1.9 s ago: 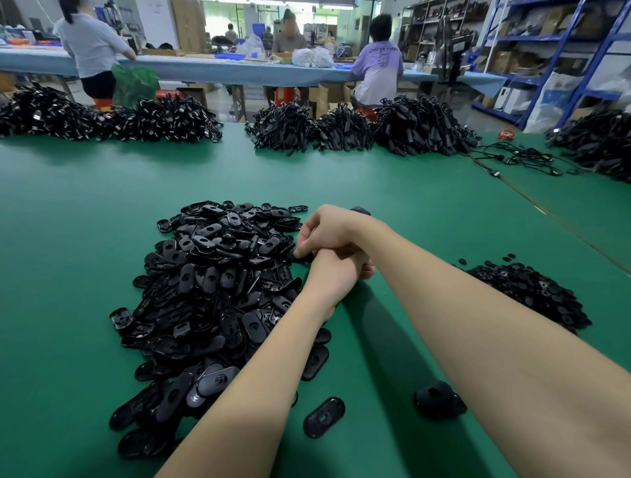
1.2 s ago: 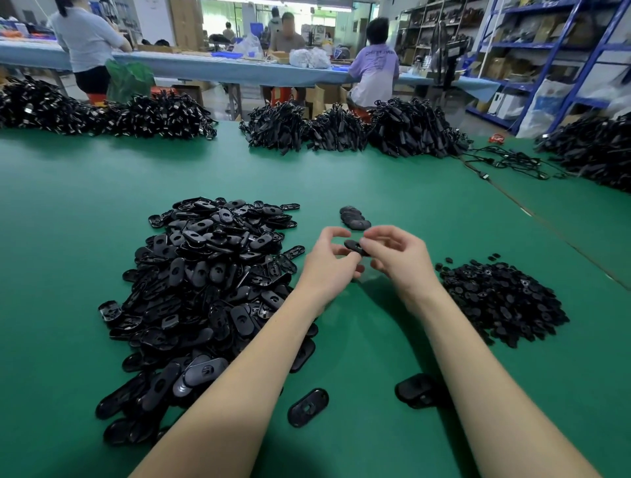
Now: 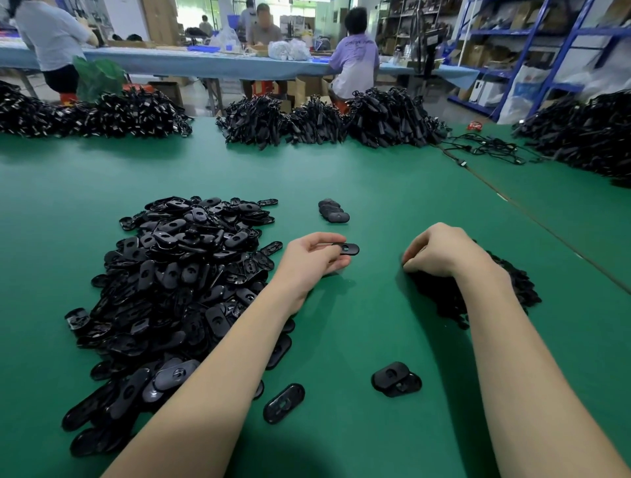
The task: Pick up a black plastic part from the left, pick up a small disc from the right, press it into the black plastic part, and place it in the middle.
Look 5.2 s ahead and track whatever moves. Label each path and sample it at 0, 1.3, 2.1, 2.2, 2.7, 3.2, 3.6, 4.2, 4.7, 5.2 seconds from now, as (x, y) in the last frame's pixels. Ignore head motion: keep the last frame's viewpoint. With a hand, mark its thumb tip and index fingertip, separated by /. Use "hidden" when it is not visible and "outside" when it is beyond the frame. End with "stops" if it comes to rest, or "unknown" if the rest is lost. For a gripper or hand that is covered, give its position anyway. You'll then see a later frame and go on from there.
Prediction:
black oval plastic part: (345, 249) (329, 235) (332, 236) (332, 237) (332, 236) (334, 236) (339, 235) (339, 237) (335, 242) (336, 246)
small black disc: hidden (342, 233) (335, 237) (335, 237) (335, 236) (336, 236) (340, 235) (340, 237) (336, 242) (336, 246)
left hand: (337, 253)/(345, 243) (322, 239)/(322, 232) (326, 243)/(326, 231) (327, 243)/(327, 231) (329, 242)/(330, 231) (333, 244)/(334, 233) (333, 241)/(337, 230) (338, 241)/(334, 231) (336, 249)/(333, 242) (337, 252)/(334, 245)
right hand: (411, 265)/(403, 266) (344, 227)/(347, 233) (344, 234)/(347, 231) (343, 235)/(346, 233) (341, 235)/(341, 234) (339, 238)/(343, 238) (342, 235)/(348, 224) (343, 236)/(341, 233) (341, 247)/(340, 243) (342, 251)/(346, 250)

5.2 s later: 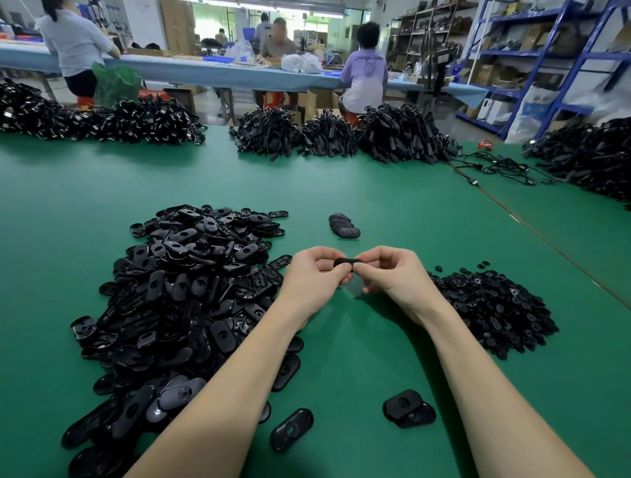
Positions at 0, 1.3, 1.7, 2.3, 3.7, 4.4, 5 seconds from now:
black oval plastic part: (348, 262) (333, 213) (326, 203) stops
left hand: (348, 268)/(345, 261) (342, 253)/(339, 252) (342, 254)/(340, 252) (350, 259)/(353, 263) (343, 253)/(345, 258) (347, 260)/(348, 259) (347, 260)/(349, 261)
right hand: (353, 268)/(357, 266) (341, 217)/(339, 210) (335, 209)/(335, 199) (310, 229)/(303, 232) (340, 264)/(350, 264) (461, 266)/(476, 267) (431, 263)/(429, 267)

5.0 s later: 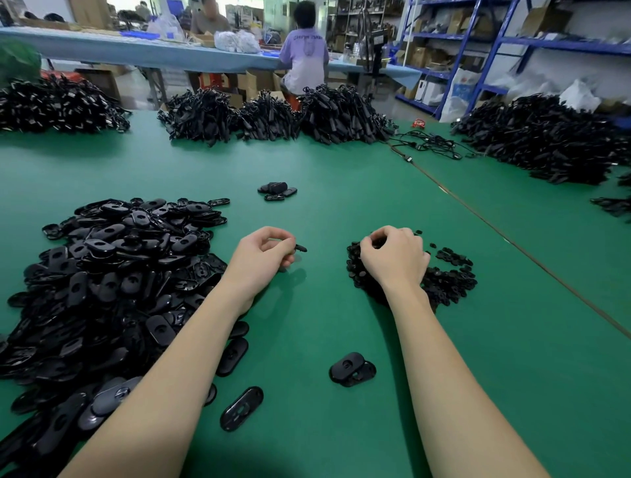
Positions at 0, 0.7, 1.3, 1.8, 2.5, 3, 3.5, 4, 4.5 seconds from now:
black oval plastic part: (299, 247) (298, 247) (298, 248) (298, 247) (280, 228) (281, 230) (283, 233) (281, 236) (277, 233)
left hand: (291, 241)/(292, 242) (291, 241)/(293, 242) (290, 241)/(292, 241) (291, 241)/(292, 241) (271, 235)/(269, 228) (272, 233)/(274, 227) (274, 234)/(279, 229) (275, 236)/(281, 232) (266, 229)/(275, 229)
right hand: (370, 237)/(369, 240) (351, 240)/(348, 244) (354, 236)/(353, 244) (347, 236)/(349, 241) (285, 230)/(283, 231) (290, 236)/(291, 230) (288, 236)/(289, 235) (284, 238)/(287, 238) (278, 233)/(287, 233)

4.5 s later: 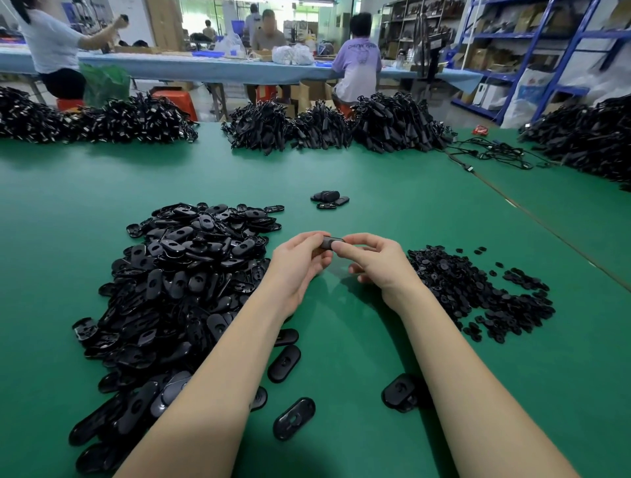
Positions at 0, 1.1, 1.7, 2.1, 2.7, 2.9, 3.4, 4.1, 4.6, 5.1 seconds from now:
left hand: (320, 238)/(329, 238) (327, 249)/(329, 245) (328, 251)/(334, 247) (324, 246)/(329, 243) (325, 243)/(329, 239) (328, 242)/(331, 240) (330, 242)/(333, 239) (328, 249)/(330, 239) (331, 254)/(332, 247) (332, 259)/(333, 252)
right hand: (332, 243)/(341, 243) (340, 249)/(343, 241) (336, 253)/(336, 250) (341, 253)/(337, 248) (341, 239)/(344, 239) (338, 239)/(342, 241) (334, 243)/(342, 245) (334, 244)/(337, 240) (336, 249)/(340, 248) (336, 254)/(343, 254)

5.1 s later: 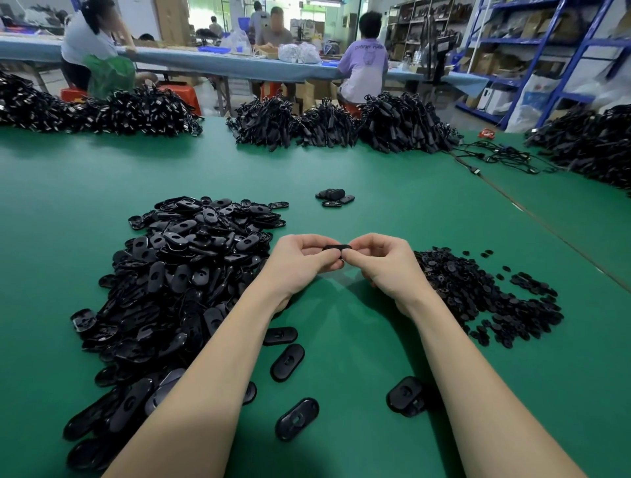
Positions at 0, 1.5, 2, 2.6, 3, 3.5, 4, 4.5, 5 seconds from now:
black oval plastic part: (337, 247) (336, 205) stops
black oval plastic part: hidden (274, 223) (274, 223) (277, 225) (325, 227) (352, 248) (343, 239) (331, 236) (319, 229)
left hand: (337, 256)/(339, 249) (329, 242)/(330, 244) (334, 245)/(336, 249) (336, 249)/(338, 251) (320, 234)/(314, 226) (344, 249)/(357, 242) (339, 251)/(343, 237) (324, 241)/(330, 232) (320, 237)/(311, 219)
right hand: (342, 252)/(348, 251) (341, 210)/(343, 204) (329, 210)/(325, 210) (283, 223)/(283, 224) (335, 226)/(333, 238) (398, 247)/(395, 252) (408, 270)/(405, 264) (395, 232)/(391, 236) (340, 235)/(343, 227)

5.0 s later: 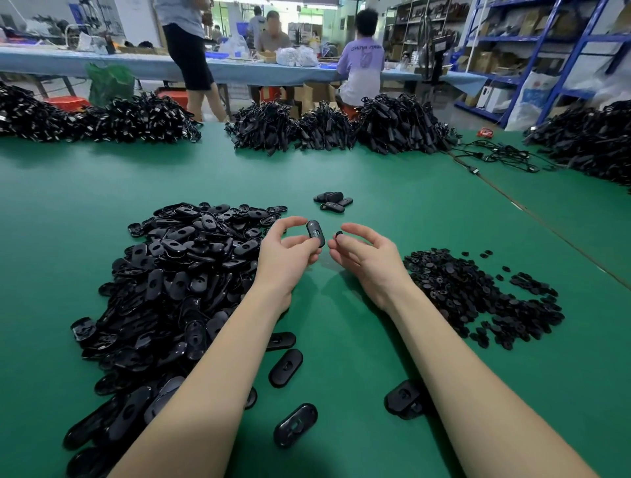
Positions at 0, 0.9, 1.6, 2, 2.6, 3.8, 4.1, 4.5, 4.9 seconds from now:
black oval plastic part: (315, 234) (317, 236) (319, 234) (319, 233) (320, 240) (320, 250) (318, 244) (335, 218) (340, 204)
small black disc: (339, 235) (327, 235) (322, 235) (321, 233) (322, 240) (321, 250) (320, 244) hidden hidden
left hand: (318, 241)/(308, 224) (310, 231)/(308, 228) (317, 232)/(313, 231) (318, 235)/(313, 227) (322, 248)/(320, 237) (320, 256)/(317, 248) (321, 250)/(316, 240) (317, 242)/(314, 238) (332, 255)/(331, 257)
right hand: (337, 240)/(340, 231) (326, 236)/(330, 231) (322, 237)/(326, 236) (322, 236)/(330, 235) (328, 248)/(328, 243) (326, 257)/(331, 253) (326, 251)/(327, 244) (346, 228)/(344, 219) (344, 208)/(344, 203)

